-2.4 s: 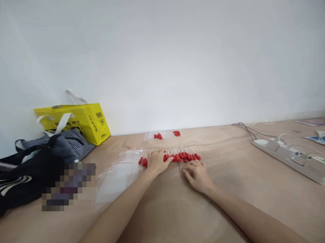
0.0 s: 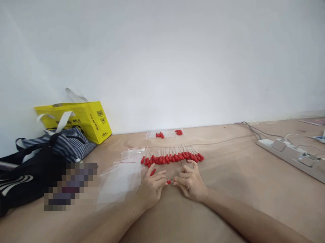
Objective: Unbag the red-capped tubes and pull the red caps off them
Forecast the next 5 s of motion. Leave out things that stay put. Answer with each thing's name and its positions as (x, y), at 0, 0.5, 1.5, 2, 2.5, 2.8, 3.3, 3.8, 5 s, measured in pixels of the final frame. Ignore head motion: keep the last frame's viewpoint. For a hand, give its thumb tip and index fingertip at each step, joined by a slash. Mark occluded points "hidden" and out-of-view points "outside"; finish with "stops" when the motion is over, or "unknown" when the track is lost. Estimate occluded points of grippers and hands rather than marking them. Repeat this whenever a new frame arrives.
red rubber cap: (168, 182) (161, 177) (147, 172) stops
red rubber cap: hidden hidden hidden (150, 156) (166, 178) (167, 178) (167, 181) (167, 181) (165, 171)
clear glass tube: (173, 182) (174, 176) (175, 170) stops
clear glass tube: hidden hidden hidden (155, 146) (172, 177) (172, 177) (172, 181) (172, 181) (178, 173)
left hand: (164, 181)/(169, 187) (158, 178)/(163, 176) (152, 155)/(149, 161) (151, 156)/(149, 160) (165, 179)/(165, 182) (166, 180)/(170, 176) (164, 180)/(168, 181) (162, 180)/(168, 183) (143, 165)/(143, 168)
right hand: (175, 182)/(175, 185) (180, 177)/(175, 177) (178, 175)/(175, 175) (185, 171)/(181, 170) (173, 179)/(170, 176) (173, 178)/(170, 177) (174, 180)/(174, 183) (175, 181)/(176, 184) (183, 173)/(177, 173)

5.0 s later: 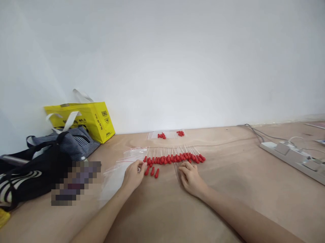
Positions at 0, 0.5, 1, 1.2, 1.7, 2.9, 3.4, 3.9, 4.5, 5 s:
red rubber cap: hidden (146, 159) (159, 177) (166, 178) (169, 180) (145, 170) hidden hidden hidden hidden
red rubber cap: hidden hidden hidden hidden hidden hidden hidden (149, 160) (163, 177) (169, 179)
clear glass tube: hidden hidden (170, 174) (173, 177) (173, 180) (173, 166) (172, 172) (172, 175) hidden hidden
clear glass tube: hidden hidden hidden hidden hidden hidden hidden hidden (171, 171) (175, 177)
left hand: (145, 164)/(145, 167) (145, 158)/(142, 164) (157, 179)/(157, 182) (164, 179)/(165, 180) (167, 180)/(170, 181) (146, 171)/(148, 164) (149, 165)/(146, 165) (152, 159)/(148, 165) (161, 179)/(159, 182) (169, 182)/(170, 177)
right hand: (184, 174)/(178, 173) (183, 172)/(179, 173) (178, 175)/(175, 166) (174, 178)/(171, 176) (174, 180)/(171, 180) (181, 175)/(172, 166) (174, 174)/(168, 174) (174, 174)/(172, 174) (182, 176)/(176, 167) (179, 177)/(173, 176)

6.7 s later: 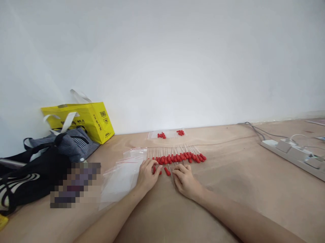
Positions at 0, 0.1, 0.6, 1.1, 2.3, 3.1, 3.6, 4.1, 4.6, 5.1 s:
red rubber cap: hidden hidden hidden (164, 177) (155, 172) hidden hidden hidden hidden hidden
red rubber cap: hidden hidden hidden hidden hidden hidden (162, 160) (159, 175) (169, 179) (172, 182)
clear glass tube: hidden hidden hidden (173, 174) (179, 167) (174, 174) hidden hidden hidden hidden
clear glass tube: hidden hidden hidden hidden hidden hidden hidden (170, 171) (175, 178) (177, 182)
left hand: (160, 166)/(159, 167) (160, 162)/(158, 164) (162, 156)/(160, 162) (163, 178)/(163, 182) (153, 173)/(157, 168) (151, 167)/(151, 165) (169, 161)/(164, 163) (157, 176)/(157, 178) (170, 181)/(172, 178) (168, 182)/(170, 186)
right hand: (176, 175)/(171, 176) (174, 177)/(171, 178) (175, 176)/(173, 177) (180, 180)/(176, 168) (186, 172)/(179, 168) (175, 182)/(174, 182) (183, 171)/(182, 173) (181, 174)/(176, 162) (177, 178)/(172, 177) (178, 181)/(176, 183)

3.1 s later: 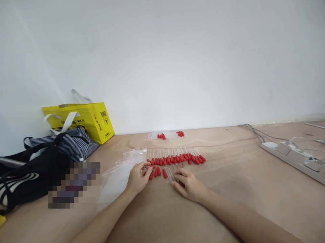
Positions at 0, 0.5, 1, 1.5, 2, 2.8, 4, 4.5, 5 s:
red rubber cap: hidden (162, 161) (159, 176) (169, 180) (171, 183) (167, 182) hidden hidden hidden
clear glass tube: hidden hidden (169, 172) (175, 179) (176, 183) (173, 182) (178, 177) hidden hidden
left hand: (150, 168)/(151, 166) (169, 163)/(163, 164) (156, 177)/(156, 179) (169, 182)/(171, 179) (167, 183)/(169, 187) (162, 181)/(164, 186) (145, 165)/(144, 168) (149, 159)/(145, 165) (145, 161)/(145, 163)
right hand: (174, 183)/(173, 183) (183, 173)/(182, 175) (180, 176)/(175, 164) (176, 180)/(171, 178) (177, 182)/(176, 185) (180, 182)/(179, 185) (180, 178)/(175, 179) (183, 170)/(183, 173) (187, 168)/(187, 169)

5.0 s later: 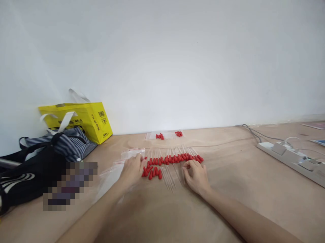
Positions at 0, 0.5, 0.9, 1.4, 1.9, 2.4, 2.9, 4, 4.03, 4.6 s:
red rubber cap: (145, 159) (166, 178) (167, 181) (167, 182) (139, 172) hidden hidden hidden hidden hidden
red rubber cap: hidden hidden hidden hidden hidden hidden hidden (163, 159) (163, 159) (166, 181)
clear glass tube: hidden (172, 177) (172, 181) (172, 183) (173, 168) (171, 176) hidden hidden hidden hidden
left hand: (143, 161)/(143, 163) (166, 180)/(166, 179) (165, 181)/(167, 185) (163, 182)/(165, 188) (142, 170)/(144, 166) (141, 168)/(140, 170) (156, 180)/(154, 176) (167, 159)/(164, 164) (166, 158)/(164, 163) (161, 183)/(161, 185)
right hand: (185, 168)/(185, 169) (175, 176)/(171, 177) (175, 180)/(173, 181) (176, 182)/(174, 185) (181, 175)/(173, 167) (173, 174)/(169, 177) (188, 169)/(188, 170) (184, 172)/(181, 174) (184, 172)/(181, 174) (176, 178)/(171, 172)

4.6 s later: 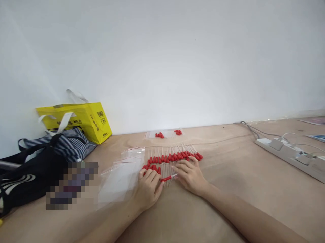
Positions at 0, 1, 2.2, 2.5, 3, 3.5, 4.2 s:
red rubber cap: (167, 179) (168, 183) (132, 166) (139, 172) stops
clear glass tube: (175, 175) (172, 183) (181, 171) (174, 174) hidden hidden hidden
left hand: (162, 181)/(161, 183) (164, 183)/(166, 189) (135, 165)/(135, 161) (138, 166)/(138, 165) (148, 158)/(145, 161) (149, 154)/(147, 154) (166, 180)/(166, 178)
right hand: (176, 176)/(172, 170) (177, 181)/(175, 185) (186, 170)/(180, 170) (176, 170)/(177, 170) (178, 174)/(175, 170) (184, 171)/(183, 172) (173, 178)/(168, 178)

